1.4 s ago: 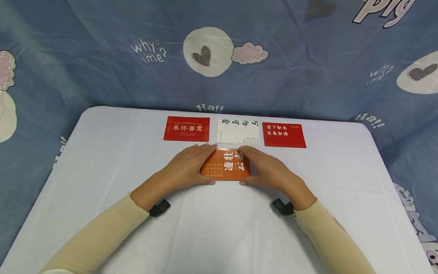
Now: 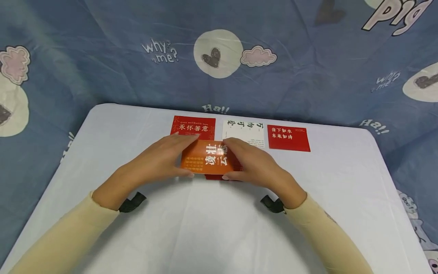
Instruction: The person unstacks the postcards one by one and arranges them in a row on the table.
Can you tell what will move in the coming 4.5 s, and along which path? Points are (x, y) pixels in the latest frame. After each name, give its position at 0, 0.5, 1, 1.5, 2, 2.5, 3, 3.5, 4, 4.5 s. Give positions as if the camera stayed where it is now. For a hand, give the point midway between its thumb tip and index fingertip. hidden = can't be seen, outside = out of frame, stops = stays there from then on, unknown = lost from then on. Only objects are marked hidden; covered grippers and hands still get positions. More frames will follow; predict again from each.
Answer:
orange postcard: (207, 158) (192, 156) (180, 157) (177, 157) (181, 158) stops
left hand: (189, 157) (174, 155) (163, 157) (161, 157) (166, 158) unknown
right hand: (216, 160) (201, 159) (190, 160) (188, 160) (191, 162) stops

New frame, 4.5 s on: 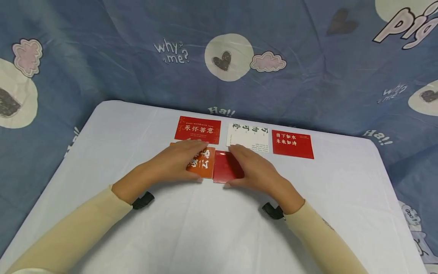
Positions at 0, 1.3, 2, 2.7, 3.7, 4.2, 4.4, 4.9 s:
red postcard with faint pattern and gold lettering: (233, 167) (237, 168) (238, 168) (244, 166) (261, 167) (276, 169) (280, 170) (291, 174)
left hand: (198, 162) (219, 167) (221, 164) (227, 163) (243, 164) (256, 166) (261, 167) (272, 171)
right hand: (220, 167) (239, 171) (240, 169) (245, 166) (261, 167) (274, 169) (278, 170) (288, 174)

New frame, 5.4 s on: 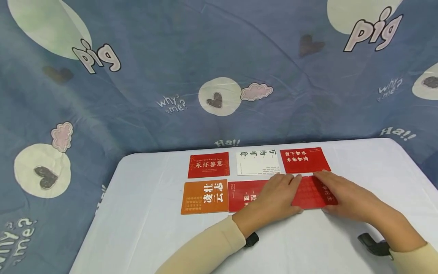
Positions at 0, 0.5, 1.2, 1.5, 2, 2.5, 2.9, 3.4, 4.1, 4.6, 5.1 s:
left hand: (294, 193) (296, 193) (296, 195) (295, 195) (295, 194) (295, 194) (291, 191) (277, 187) (246, 193) (240, 194) (241, 193)
right hand: (309, 192) (311, 193) (312, 195) (311, 193) (311, 193) (309, 193) (303, 191) (294, 190) (271, 195) (260, 197) (261, 194)

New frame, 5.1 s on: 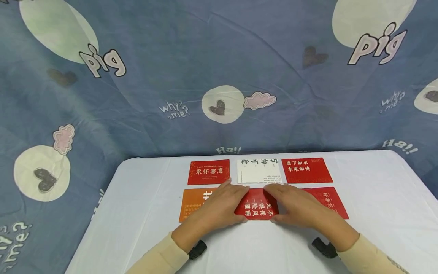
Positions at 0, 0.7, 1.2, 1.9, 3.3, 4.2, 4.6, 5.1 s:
red postcard with bold white characters: (255, 204) (256, 206) (256, 204) (254, 203) (213, 229) (198, 242) (196, 244) (195, 248)
left hand: (241, 202) (242, 203) (244, 201) (240, 201) (203, 223) (190, 238) (189, 241) (190, 244)
right hand: (261, 204) (262, 205) (263, 203) (262, 203) (226, 224) (213, 238) (211, 243) (211, 245)

